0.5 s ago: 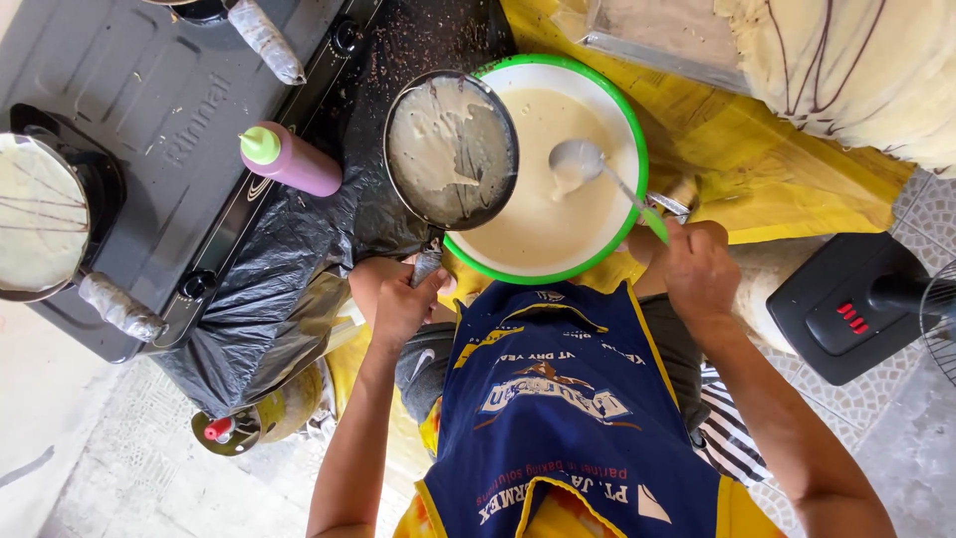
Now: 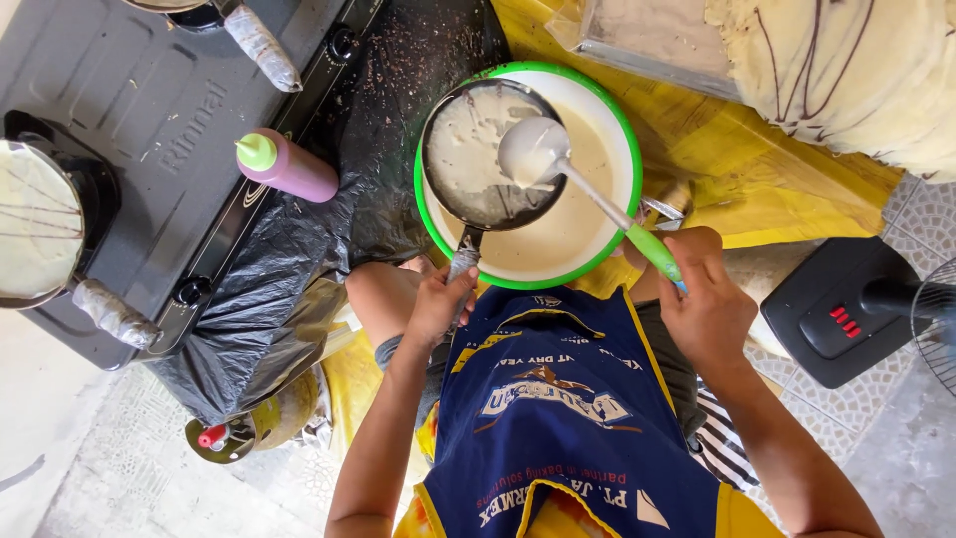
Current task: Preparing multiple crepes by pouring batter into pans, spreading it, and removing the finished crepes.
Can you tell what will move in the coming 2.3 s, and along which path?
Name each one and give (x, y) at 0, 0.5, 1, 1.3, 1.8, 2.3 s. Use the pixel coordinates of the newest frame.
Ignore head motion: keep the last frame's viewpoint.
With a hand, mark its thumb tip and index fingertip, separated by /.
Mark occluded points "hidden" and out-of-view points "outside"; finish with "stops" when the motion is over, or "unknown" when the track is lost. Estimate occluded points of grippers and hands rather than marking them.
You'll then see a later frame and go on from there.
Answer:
small black frying pan with wrapped handle: (491, 155) (515, 162) (541, 161) (485, 161) (488, 149) (515, 182)
metal ladle with green handle: (586, 190) (571, 172) (551, 177) (632, 158) (594, 248) (583, 252)
left hand: (476, 266)/(473, 285) (484, 274)/(487, 294) (498, 282)/(495, 298) (460, 274)/(447, 291) (444, 267)/(409, 280) (454, 268)/(426, 293)
right hand: (665, 268)/(669, 241) (647, 257)/(657, 230) (635, 257)/(635, 226) (685, 247)/(705, 219) (635, 280)/(619, 260) (598, 285)/(601, 271)

